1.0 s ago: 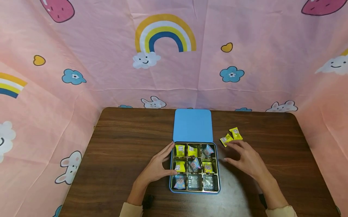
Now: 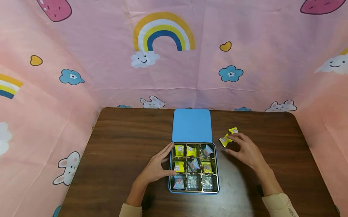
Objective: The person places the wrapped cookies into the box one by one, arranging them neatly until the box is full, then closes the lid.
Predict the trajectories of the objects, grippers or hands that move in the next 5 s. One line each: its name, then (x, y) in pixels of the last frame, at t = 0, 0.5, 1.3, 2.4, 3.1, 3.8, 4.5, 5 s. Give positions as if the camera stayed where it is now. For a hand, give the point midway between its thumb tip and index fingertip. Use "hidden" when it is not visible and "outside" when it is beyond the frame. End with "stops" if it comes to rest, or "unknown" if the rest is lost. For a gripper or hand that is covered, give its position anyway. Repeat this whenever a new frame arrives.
yellow wrapped cookie: (225, 140) (225, 140) (225, 140) (228, 141) (227, 147) stops

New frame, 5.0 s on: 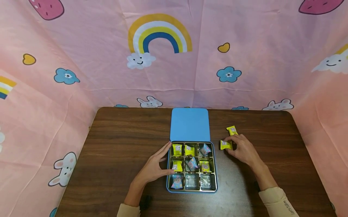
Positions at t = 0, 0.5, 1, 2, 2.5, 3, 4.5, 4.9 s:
yellow wrapped cookie: (226, 145) (227, 145) (227, 148) (223, 155) (219, 159) (215, 166) (207, 179) (207, 180)
right hand: (220, 145) (221, 146) (221, 149) (216, 156) (212, 161) (207, 167) (200, 181) (200, 182)

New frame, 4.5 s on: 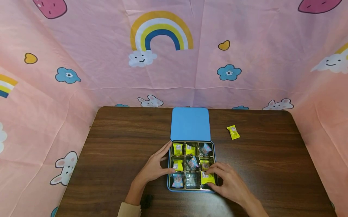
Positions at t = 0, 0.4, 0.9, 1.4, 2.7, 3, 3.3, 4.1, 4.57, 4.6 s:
right hand: (201, 180) (201, 181) (202, 179) (204, 173) (212, 160) (215, 157) (217, 155) (221, 148) (223, 144) (224, 144)

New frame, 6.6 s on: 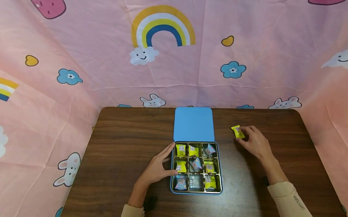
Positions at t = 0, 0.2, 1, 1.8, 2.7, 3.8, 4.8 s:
yellow wrapped cookie: (238, 132) (238, 132) (238, 132) (238, 132) (237, 135) (229, 146) (212, 165)
right hand: (234, 134) (233, 133) (231, 131) (232, 131) (231, 135) (223, 147) (206, 167)

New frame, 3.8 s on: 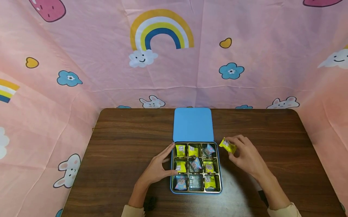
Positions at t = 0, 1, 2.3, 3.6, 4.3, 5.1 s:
yellow wrapped cookie: (228, 146) (211, 165) (200, 180) (197, 181) stops
right hand: (222, 147) (205, 166) (194, 182) (191, 183) (200, 167) (210, 151)

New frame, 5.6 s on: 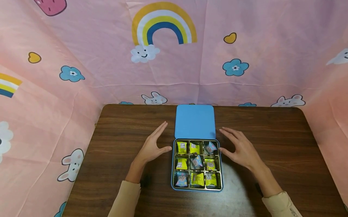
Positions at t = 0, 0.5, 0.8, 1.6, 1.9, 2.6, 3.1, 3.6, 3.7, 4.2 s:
right hand: (214, 140) (215, 135) (215, 131) (211, 130) (212, 130) (209, 130) stops

